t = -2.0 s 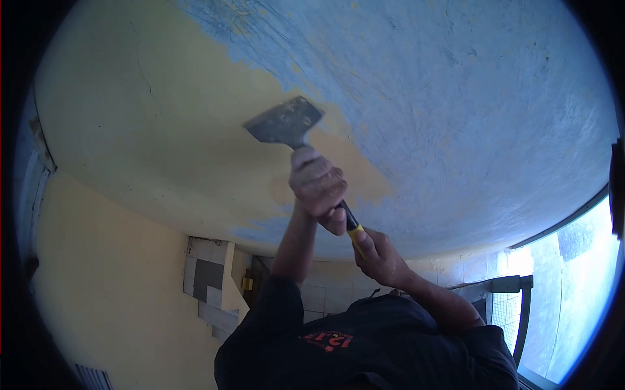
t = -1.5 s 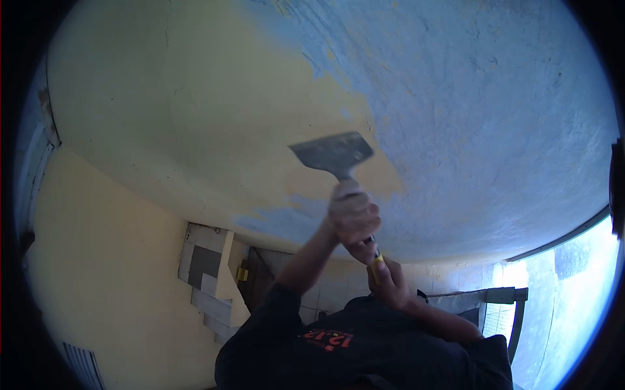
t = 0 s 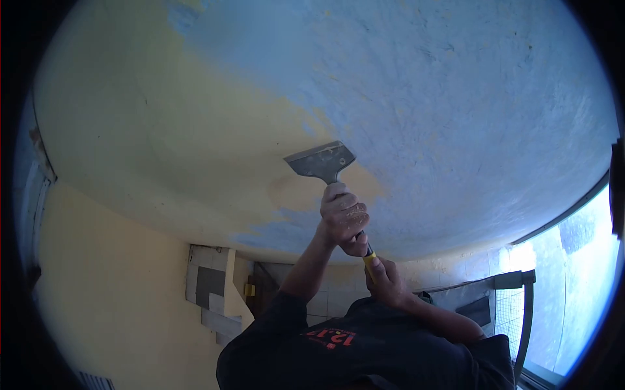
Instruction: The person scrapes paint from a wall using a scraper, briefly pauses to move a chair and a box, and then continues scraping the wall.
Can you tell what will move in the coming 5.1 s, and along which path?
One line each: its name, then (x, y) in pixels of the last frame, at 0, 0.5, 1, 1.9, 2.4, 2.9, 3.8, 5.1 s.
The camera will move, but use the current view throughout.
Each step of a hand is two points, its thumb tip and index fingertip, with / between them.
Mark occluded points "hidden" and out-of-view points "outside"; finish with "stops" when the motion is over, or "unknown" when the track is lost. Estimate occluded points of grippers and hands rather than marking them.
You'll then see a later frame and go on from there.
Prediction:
metal paint scraper with yellow and black handle: (325, 167) (247, 107) (326, 170) (282, 115) (326, 166) (285, 126) (323, 156) (312, 170)
left hand: (370, 231)/(355, 223) (306, 177)/(303, 161) (371, 239)/(357, 230) (341, 197)/(331, 184) (369, 234)/(356, 227) (343, 196)/(331, 189) (369, 221)/(358, 215) (349, 228)/(339, 220)
right hand: (374, 257)/(370, 276) (335, 216)/(342, 245) (375, 262)/(372, 280) (357, 229)/(354, 256) (373, 260)/(368, 279) (358, 226)/(357, 253) (377, 248)/(374, 271) (356, 254)/(356, 276)

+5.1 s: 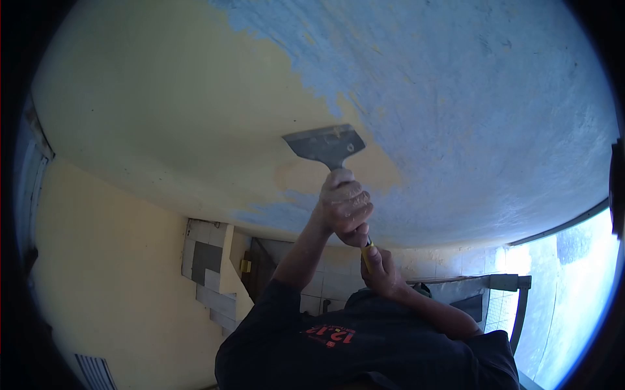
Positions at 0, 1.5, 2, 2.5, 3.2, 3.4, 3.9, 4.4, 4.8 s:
metal paint scraper with yellow and black handle: (329, 151) (193, 56) (270, 119) (258, 91) (276, 96) (258, 79) (278, 100) (350, 98) (359, 77)
left hand: (368, 220)/(356, 211) (271, 153)/(275, 131) (326, 228)/(323, 199) (319, 194)/(311, 178) (332, 200)/(321, 186) (319, 180)/(313, 165) (346, 210)/(324, 186) (384, 241)/(371, 206) (380, 224)/(377, 188)
right hand: (370, 247)/(366, 269) (312, 206)/(318, 242) (347, 253)/(344, 273) (340, 233)/(337, 261) (349, 238)/(345, 263) (342, 221)/(341, 252) (354, 243)/(343, 263) (406, 255)/(384, 290) (409, 237)/(384, 277)

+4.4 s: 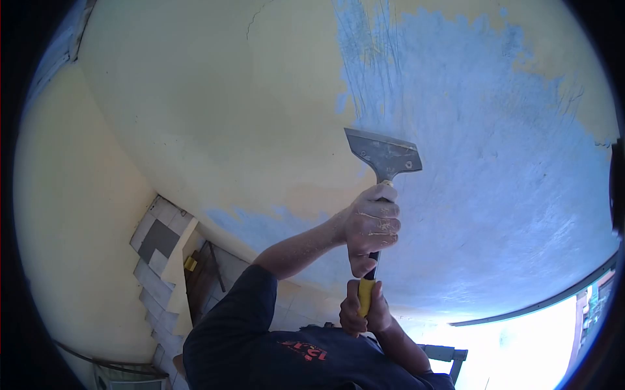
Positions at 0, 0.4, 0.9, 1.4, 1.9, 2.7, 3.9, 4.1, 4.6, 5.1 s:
metal paint scraper with yellow and black handle: (385, 160) (397, 148) (394, 155) (388, 103) (399, 123) (391, 134) (393, 158) (392, 148) (393, 143) (393, 121)
left hand: (381, 259)/(372, 237) (385, 245)/(381, 225) (387, 255)/(379, 234) (384, 219)/(379, 198) (389, 229)/(385, 215) (375, 233)/(374, 218) (389, 255)/(380, 238) (390, 244)/(381, 229) (389, 245)/(380, 230) (390, 232)/(384, 217)
right hand: (383, 281)/(356, 306) (389, 268)/(359, 296) (389, 276)/(358, 304) (391, 248)/(355, 282) (395, 259)/(361, 292) (384, 266)/(350, 295) (390, 282)/(360, 310) (391, 274)/(359, 305) (393, 276)/(359, 308) (397, 268)/(362, 300)

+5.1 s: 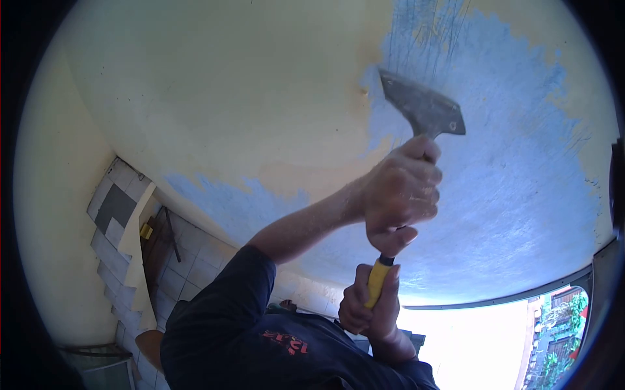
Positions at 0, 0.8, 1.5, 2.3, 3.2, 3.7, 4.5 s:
metal paint scraper with yellow and black handle: (426, 111) (429, 118) (426, 129) (432, 97) (470, 89) (486, 70) (453, 147)
left hand: (420, 236)/(400, 213) (423, 243)/(405, 219) (424, 243)/(403, 223) (433, 222)/(410, 209) (476, 223)/(448, 205) (506, 215)/(472, 188) (449, 252)/(430, 236)
right hand: (402, 266)/(362, 298) (408, 272)/(366, 303) (405, 276)/(367, 306) (412, 261)/(369, 295) (449, 263)/(401, 304) (474, 257)/(424, 302) (426, 287)/(389, 315)

